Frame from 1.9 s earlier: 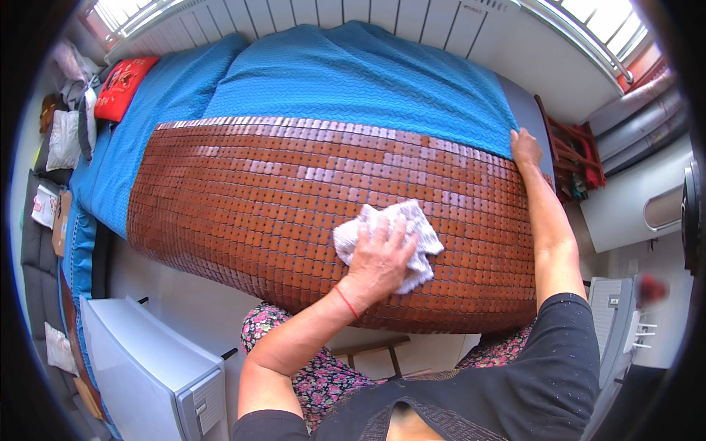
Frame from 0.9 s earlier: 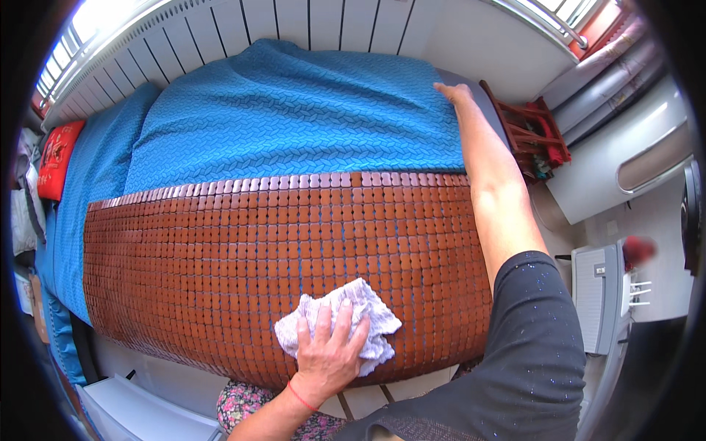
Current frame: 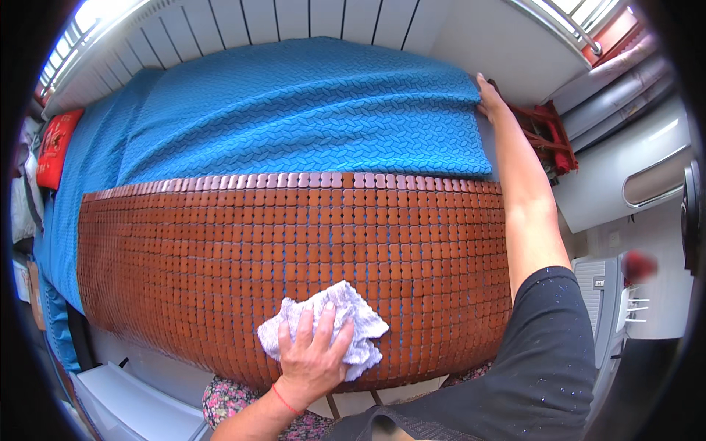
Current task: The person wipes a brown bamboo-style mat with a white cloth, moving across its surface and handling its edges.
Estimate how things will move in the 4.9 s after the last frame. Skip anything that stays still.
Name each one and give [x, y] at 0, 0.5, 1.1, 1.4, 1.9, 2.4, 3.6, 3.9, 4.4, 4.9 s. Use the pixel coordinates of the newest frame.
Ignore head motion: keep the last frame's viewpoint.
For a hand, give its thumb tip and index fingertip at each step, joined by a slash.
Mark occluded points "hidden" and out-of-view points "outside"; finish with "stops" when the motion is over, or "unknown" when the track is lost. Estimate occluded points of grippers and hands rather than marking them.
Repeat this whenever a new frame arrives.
white cloth: [324, 327] [329, 322] [300, 321] [289, 336] [283, 331] [309, 362] [322, 366] [320, 380] [319, 389] [320, 366]
brown bamboo tile mat: [290, 270] [290, 270] [290, 270] [290, 270] [290, 270] [290, 270] [330, 250] [326, 250] [319, 261] [327, 249]
blue quilted sofa cover: [303, 112] [295, 87] stops
left hand: [340, 350]/[349, 324] [348, 335]/[351, 313] [321, 326]/[308, 304] [303, 335]/[289, 318] [293, 326]/[286, 306] [306, 362]/[297, 338] [334, 343]/[332, 325] [345, 361]/[348, 335] [345, 372]/[347, 346] [335, 347]/[329, 326]
right hand: [477, 76]/[480, 84] [435, 178]/[439, 166] [462, 257]/[479, 225] [483, 299]/[509, 277] [448, 346]/[473, 336] [443, 348]/[435, 341] [438, 351]/[438, 323] [437, 331]/[439, 310] [460, 313]/[467, 290] [493, 305]/[505, 281]

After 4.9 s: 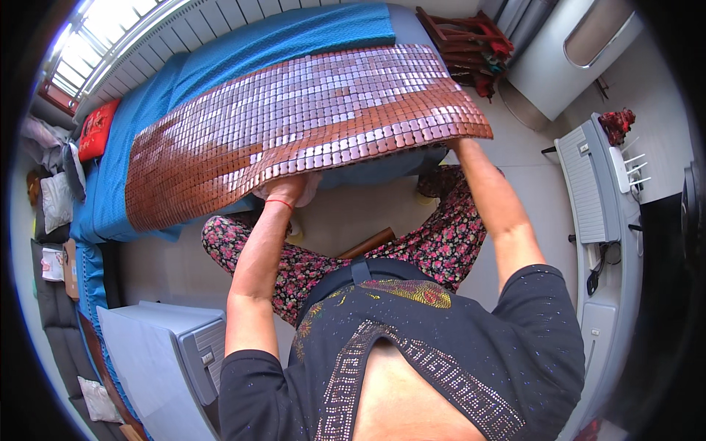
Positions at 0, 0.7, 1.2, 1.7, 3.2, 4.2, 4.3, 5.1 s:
white cloth: [300, 189] [298, 240] [328, 203] [310, 181] [183, 199] [229, 185] [250, 130] [286, 147]
brown bamboo tile mat: [303, 119] [303, 143] [294, 139] [299, 117] [253, 128] [286, 113] [286, 113] [313, 119]
left hand: [307, 164]/[301, 148] [314, 229]/[310, 223] [322, 194]/[322, 184] [296, 167]/[299, 167] [192, 183]/[185, 174] [185, 153]/[200, 155] [205, 98]/[210, 106] [287, 146]/[278, 120]
right hand: [421, 115]/[423, 96] [424, 200]/[428, 183] [409, 192]/[384, 205] [418, 129]/[417, 122] [429, 151]/[424, 148] [390, 179]/[384, 189] [388, 165]/[381, 174] [458, 118]/[459, 121]

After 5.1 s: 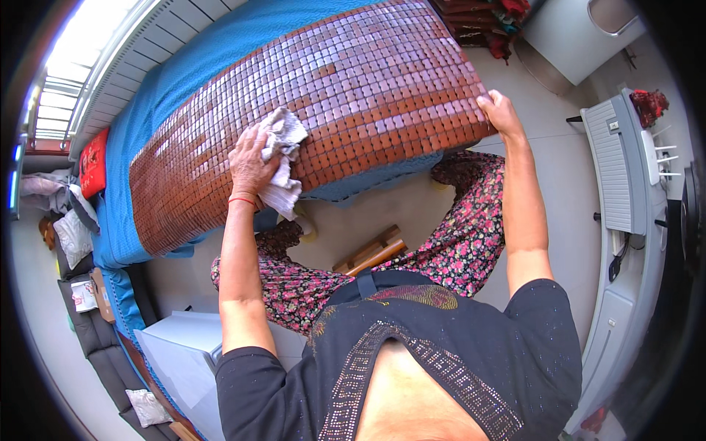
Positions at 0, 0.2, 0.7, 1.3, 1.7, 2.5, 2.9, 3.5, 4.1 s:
white cloth: [280, 157] [260, 142] [417, 118] [225, 174] [281, 126] [282, 91] [402, 38] [441, 126] [255, 133]
brown bamboo tile mat: [309, 110] [306, 113] [296, 119] stops
left hand: [280, 155]/[265, 128] [263, 128]/[244, 113] [436, 125]/[433, 96] [217, 166]/[202, 164] [275, 116]/[262, 114] [281, 78]/[264, 78] [412, 28]/[400, 16] [450, 132]/[461, 109] [250, 122]/[227, 124]
right hand: [477, 100]/[477, 101] [478, 110]/[486, 109] [439, 80]/[441, 68] [443, 80]/[448, 67] [429, 87]/[438, 71] [418, 127]/[427, 102] [495, 67]/[501, 62] [495, 63]/[496, 62] [464, 68]/[471, 63]

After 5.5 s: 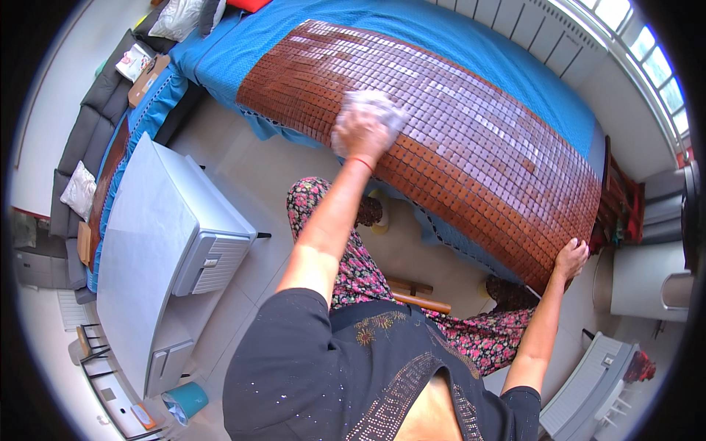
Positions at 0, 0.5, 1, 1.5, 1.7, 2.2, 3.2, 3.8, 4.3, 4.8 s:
white cloth: [368, 121] [342, 99] [389, 104] [485, 178] [397, 114] [377, 100] [368, 99] [436, 88] [370, 62] [363, 48]
left hand: [386, 121]/[377, 113] [353, 98]/[345, 91] [402, 107]/[392, 95] [504, 194]/[500, 171] [421, 117]/[407, 105] [378, 106]/[375, 89] [368, 114]/[370, 89] [449, 102]/[443, 82] [380, 69]/[372, 54] [366, 52]/[362, 40]
right hand: [576, 240]/[585, 242] [579, 248]/[588, 248] [576, 244]/[585, 244] [577, 245]/[586, 245] [577, 246]/[586, 245] [563, 191]/[577, 192] [499, 88]/[512, 87] [504, 99]/[522, 102] [508, 103]/[528, 107] [511, 106]/[530, 110]

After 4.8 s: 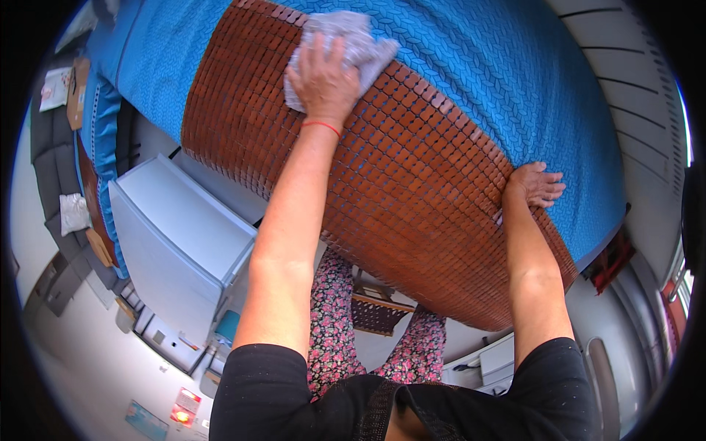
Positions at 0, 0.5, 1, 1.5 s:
white cloth: [338, 60] [347, 93] [244, 23] [341, 122]
left hand: [344, 65]/[336, 39] [353, 109]/[356, 81] [250, 18]/[245, 2] [353, 138]/[345, 103]

